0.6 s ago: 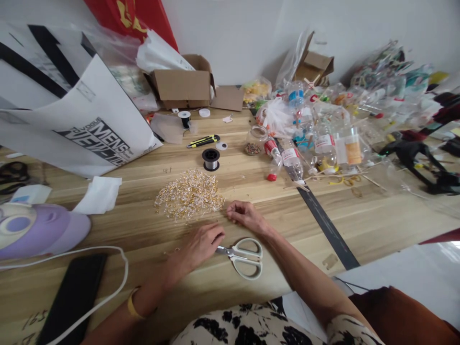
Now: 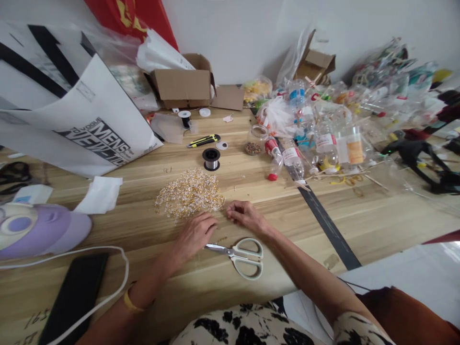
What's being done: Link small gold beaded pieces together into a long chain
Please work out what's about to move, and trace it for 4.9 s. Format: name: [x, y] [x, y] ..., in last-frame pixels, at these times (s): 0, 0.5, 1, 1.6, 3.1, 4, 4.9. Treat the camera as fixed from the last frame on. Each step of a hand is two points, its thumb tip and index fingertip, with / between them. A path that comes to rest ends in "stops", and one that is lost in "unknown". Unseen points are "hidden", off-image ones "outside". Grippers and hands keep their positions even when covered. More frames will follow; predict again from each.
left hand: [216, 225]/[218, 229] [218, 227]/[216, 233] [218, 225]/[217, 229] [215, 217]/[216, 219] stops
right hand: [227, 214]/[229, 216] [223, 213]/[225, 215] [223, 213]/[225, 215] [223, 220]/[223, 223] stops

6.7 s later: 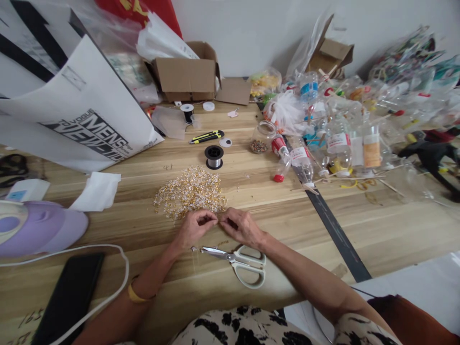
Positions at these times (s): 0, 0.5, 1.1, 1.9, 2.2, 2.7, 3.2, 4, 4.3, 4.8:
right hand: [223, 223]/[223, 226] [221, 223]/[220, 225] [221, 225]/[218, 225] [220, 226]/[217, 217] [222, 223]/[215, 220] [221, 223]/[218, 225] [219, 223]/[219, 225] [221, 224]/[219, 225] [232, 216]/[227, 210] [215, 228]/[215, 218]

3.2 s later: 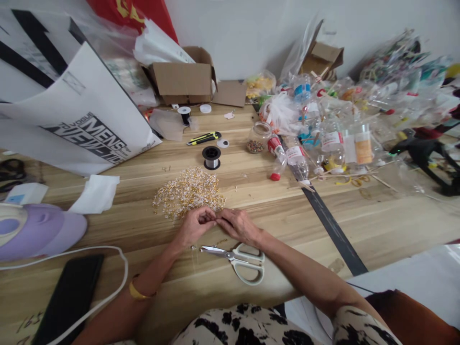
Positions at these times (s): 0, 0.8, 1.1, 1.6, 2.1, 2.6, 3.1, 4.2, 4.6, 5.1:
left hand: [219, 222]/[216, 221] [220, 222]/[219, 226] [220, 222]/[219, 227] [218, 220]/[218, 227] [217, 218]/[217, 223] [218, 217]/[217, 224] [219, 217]/[217, 225] [219, 218]/[217, 224] [218, 214]/[217, 220] [207, 203]/[207, 207]
right hand: [218, 221]/[217, 224] [220, 222]/[218, 223] [230, 214]/[225, 208] [213, 226]/[213, 217] [214, 222]/[217, 224] [216, 222]/[219, 224] [218, 223]/[220, 223] [220, 221]/[221, 226] [220, 218]/[222, 223] [227, 211]/[229, 214]

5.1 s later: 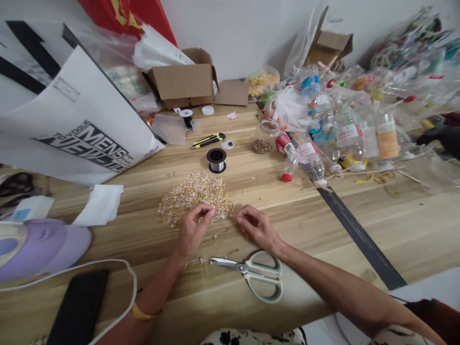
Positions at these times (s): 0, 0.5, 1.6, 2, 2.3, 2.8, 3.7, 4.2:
left hand: [214, 211]/[214, 215] [219, 217]/[222, 220] [230, 232]/[234, 221] [223, 225]/[229, 214] [220, 217]/[228, 212] [225, 202]/[231, 203] [224, 209]/[225, 210] [219, 214]/[220, 212]

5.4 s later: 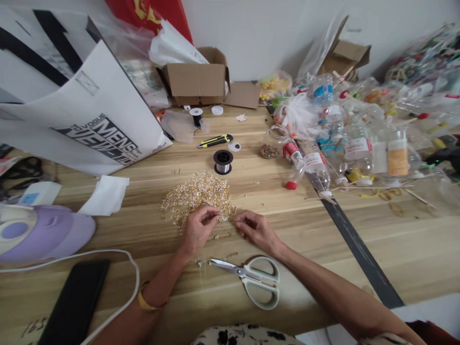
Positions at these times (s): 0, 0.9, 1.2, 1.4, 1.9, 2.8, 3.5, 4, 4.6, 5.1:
small gold beaded piece: [220, 215] [221, 214] [222, 213] [222, 214] [225, 217] [229, 223] stops
left hand: [219, 217]/[220, 214] [219, 215]/[224, 214] [220, 214]/[226, 214] [221, 215]/[225, 214] [224, 217]/[225, 218] [231, 223]/[227, 222] stops

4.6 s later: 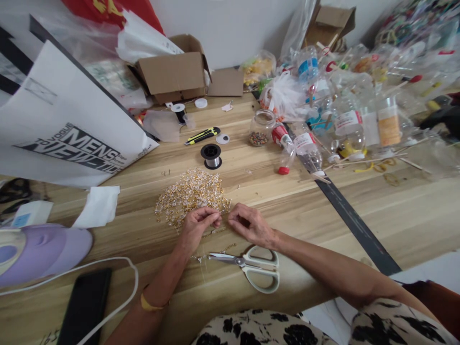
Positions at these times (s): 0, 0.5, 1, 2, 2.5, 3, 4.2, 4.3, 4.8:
left hand: [220, 216]/[220, 216] [222, 217]/[221, 217] [223, 218]/[223, 218] [223, 218]/[223, 217] [224, 219]/[224, 218] [224, 218]/[223, 217] [227, 220]/[227, 224] stops

